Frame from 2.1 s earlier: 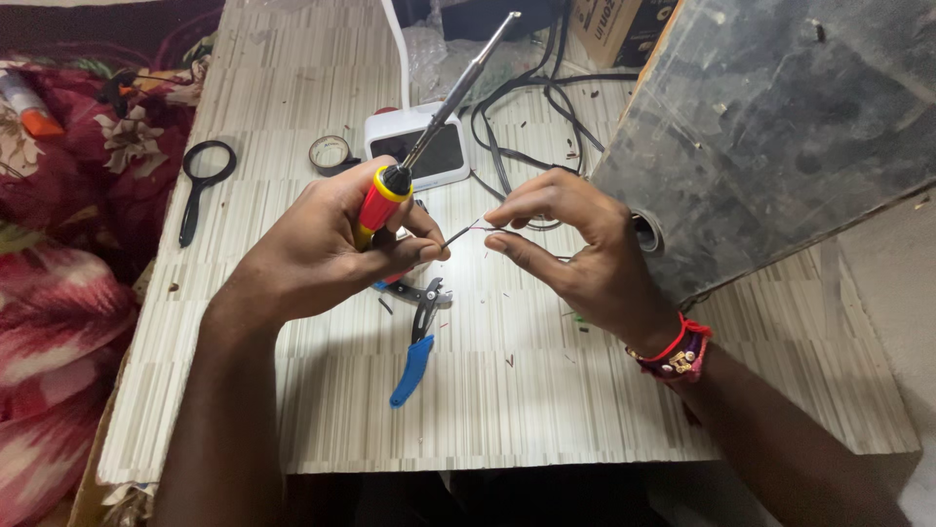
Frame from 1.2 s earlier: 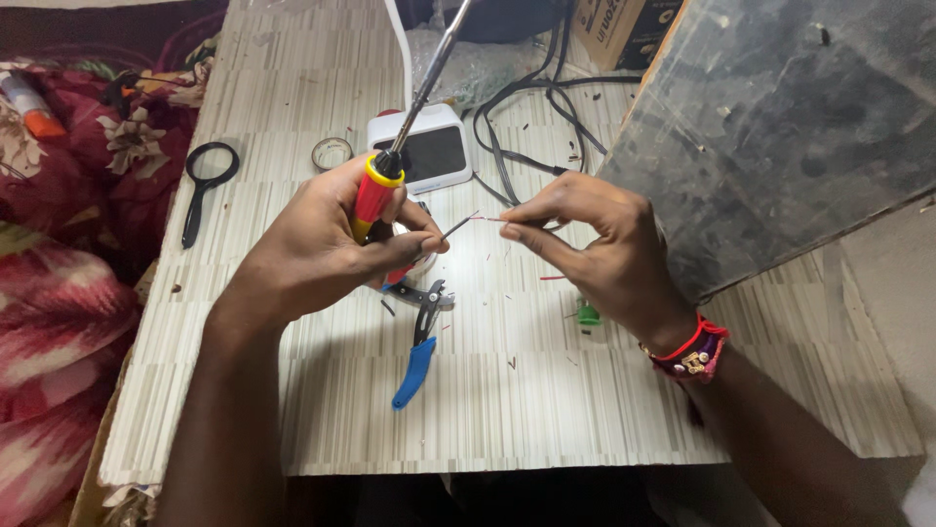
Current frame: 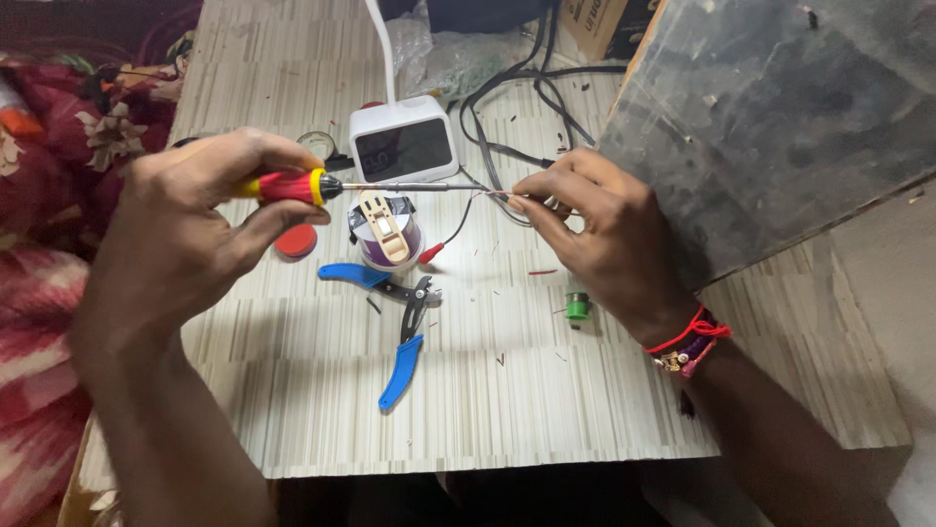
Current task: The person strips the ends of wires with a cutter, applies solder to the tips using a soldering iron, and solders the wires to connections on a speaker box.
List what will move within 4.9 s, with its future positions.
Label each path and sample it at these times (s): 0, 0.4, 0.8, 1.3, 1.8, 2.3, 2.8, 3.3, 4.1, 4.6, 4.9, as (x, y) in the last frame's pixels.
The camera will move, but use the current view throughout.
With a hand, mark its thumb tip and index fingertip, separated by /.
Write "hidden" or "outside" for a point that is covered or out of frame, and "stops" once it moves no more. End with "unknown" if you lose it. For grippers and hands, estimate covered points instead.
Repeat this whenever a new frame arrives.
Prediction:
red and yellow soldering iron: (322, 186) (333, 149) (358, 152) (339, 155) (359, 174) (417, 218) (423, 220) (428, 221) (439, 229) stops
short black cable with red RCA plug: (450, 239) (457, 240) (459, 239) (460, 250) (456, 282) (458, 272) stops
thin copper speaker wire: (505, 195) (509, 190) (510, 191) (515, 211) (524, 297) (526, 293) (525, 288) stops
left hand: (316, 202)/(314, 157) (306, 176)/(316, 137) (312, 172)/(342, 145) (297, 172)/(316, 147) (310, 183)/(346, 158) (391, 232)/(421, 200) (389, 236)/(421, 206) (408, 240)/(428, 212) (416, 245)/(438, 222) (417, 244)/(439, 221) (414, 233)/(433, 224)
right hand: (517, 204)/(520, 194) (524, 199)/(528, 187) (532, 197)/(529, 183) (524, 211)/(525, 205) (535, 304)/(540, 292) (536, 296)/(539, 285) (536, 291)/(543, 280) (535, 285)/(543, 273) (538, 288)/(542, 273) stops

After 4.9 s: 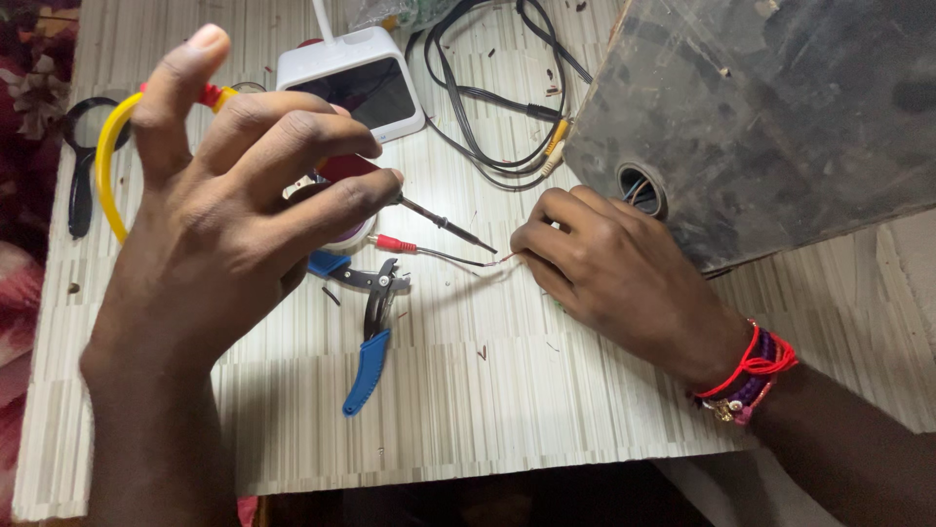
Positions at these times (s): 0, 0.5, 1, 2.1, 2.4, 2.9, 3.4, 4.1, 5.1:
red and yellow soldering iron: (398, 199) (377, 199) (387, 209) (380, 211) (388, 214) (391, 215) (331, 171) (273, 130) (267, 119)
short black cable with red RCA plug: (426, 250) (426, 250) (426, 250) (426, 250) (426, 250) (426, 250) (426, 250) (426, 250) (405, 271)
thin copper speaker wire: (507, 256) (508, 253) (507, 248) (507, 247) (507, 247) (506, 249) (511, 249) (492, 266) (604, 243)
left hand: (364, 209)/(386, 197) (348, 216)/(362, 189) (355, 219)/(366, 202) (358, 227)/(363, 204) (362, 226)/(365, 208) (362, 226)/(370, 210) (288, 187)/(287, 180) (228, 169)/(230, 160) (217, 150)/(226, 142)
right hand: (524, 265)/(528, 248) (522, 261)/(528, 242) (522, 256)/(525, 238) (523, 256)/(526, 237) (523, 257)/(526, 237) (525, 258)/(528, 238) (524, 255)/(533, 240) (454, 285)/(464, 257) (451, 288)/(448, 274)

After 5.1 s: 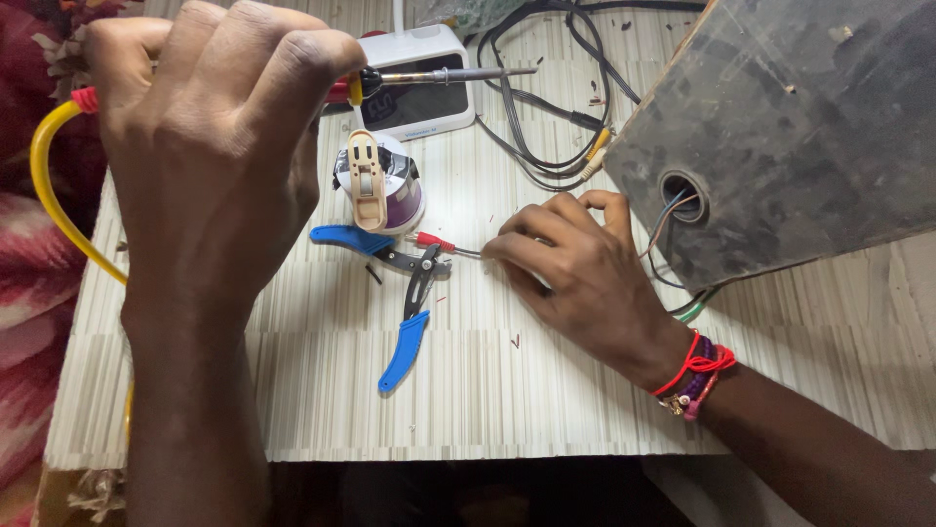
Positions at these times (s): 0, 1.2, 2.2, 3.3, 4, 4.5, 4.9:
red and yellow soldering iron: (363, 83) (405, 202) (440, 209) (430, 202) stops
short black cable with red RCA plug: (459, 250) (477, 242) stops
thin copper speaker wire: (654, 242) (552, 239) (543, 240) stops
left hand: (310, 108)/(323, 100) (389, 231)/(402, 183) (414, 210)/(421, 205) (397, 198)/(417, 178) (395, 197)/(412, 185) (401, 200)/(414, 186) (395, 191)/(412, 174)
right hand: (496, 273)/(495, 259) (561, 253)/(548, 225) (555, 247)/(554, 231) stops

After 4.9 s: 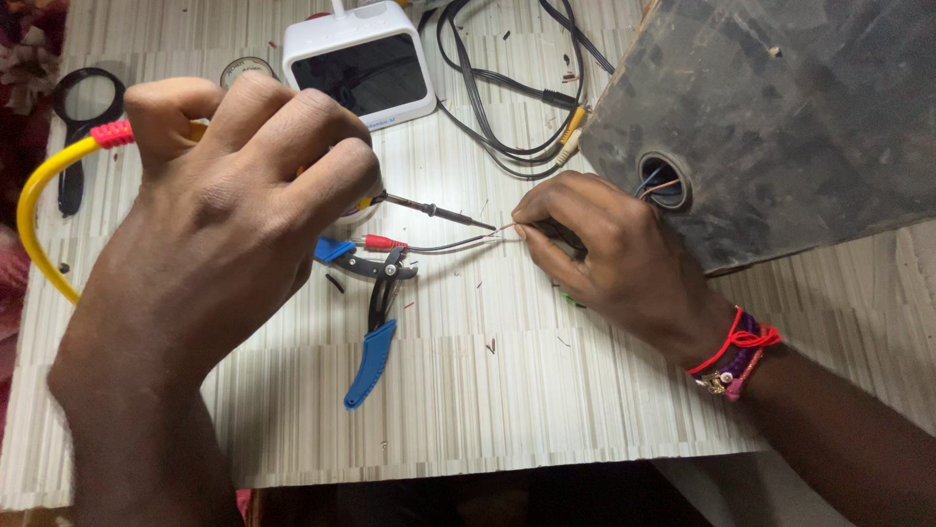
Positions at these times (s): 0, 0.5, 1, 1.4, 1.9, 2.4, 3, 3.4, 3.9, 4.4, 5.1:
red and yellow soldering iron: (376, 196) (375, 192) (363, 184) (365, 183) (367, 187) (361, 197) (352, 208) (363, 217) (369, 228) (374, 231) (382, 234)
left hand: (338, 194)/(354, 173) (339, 187)/(352, 178) (340, 178)/(330, 188) (347, 177)/(343, 175) (339, 185)/(345, 175) (353, 194)/(337, 189) (349, 218)/(336, 192) (351, 224)/(341, 201) (356, 240)/(336, 214) (357, 243)/(338, 219) (357, 247)/(345, 219)

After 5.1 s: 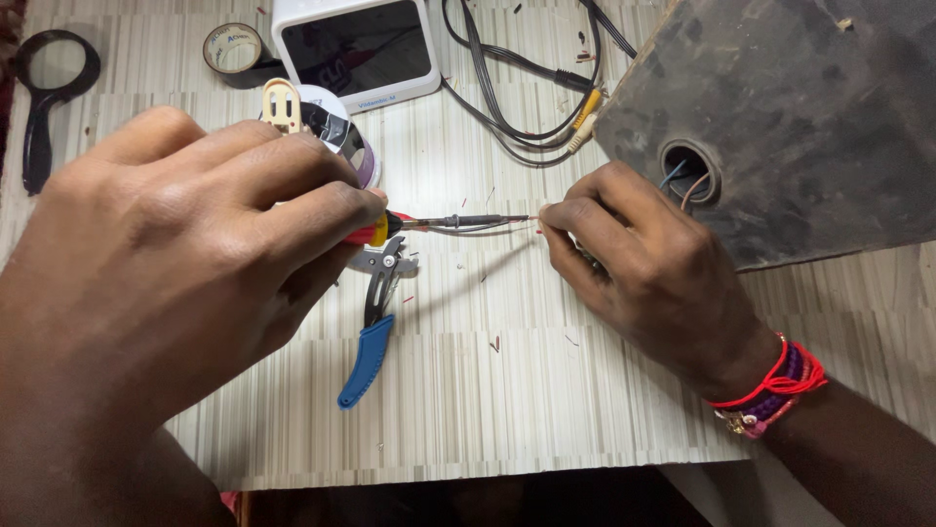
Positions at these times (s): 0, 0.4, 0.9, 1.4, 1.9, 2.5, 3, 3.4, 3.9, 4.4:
red and yellow soldering iron: (383, 225) (381, 226) (383, 227) (371, 223) (379, 228) (386, 229) (364, 220) (382, 228) stops
right hand: (544, 237)/(557, 222) (546, 234)/(558, 218) (546, 227)/(560, 215) (547, 231)/(561, 218) (546, 228)/(559, 211) (545, 231)/(546, 207) stops

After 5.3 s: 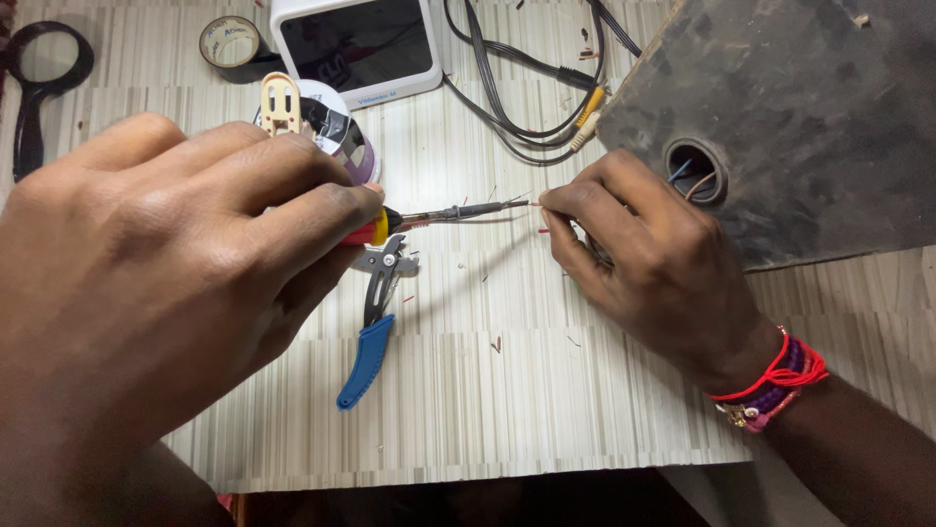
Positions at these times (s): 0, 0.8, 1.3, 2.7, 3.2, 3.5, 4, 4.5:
red and yellow soldering iron: (383, 224) (370, 215) (372, 219) (364, 202) (389, 214) (393, 220) stops
thin copper speaker wire: (535, 203) (536, 205) (536, 202) (540, 182) (537, 170) stops
left hand: (363, 238)/(343, 206) (349, 233)/(342, 193) (353, 239)/(352, 193) (345, 214)/(329, 186) (348, 220)/(340, 210) (338, 225)/(345, 211) (339, 227)/(355, 220) (342, 229)/(350, 214)
right hand: (549, 223)/(556, 204) (550, 225)/(558, 208) (551, 220)/(559, 200) (562, 196)/(560, 175) (551, 177)/(557, 163) stops

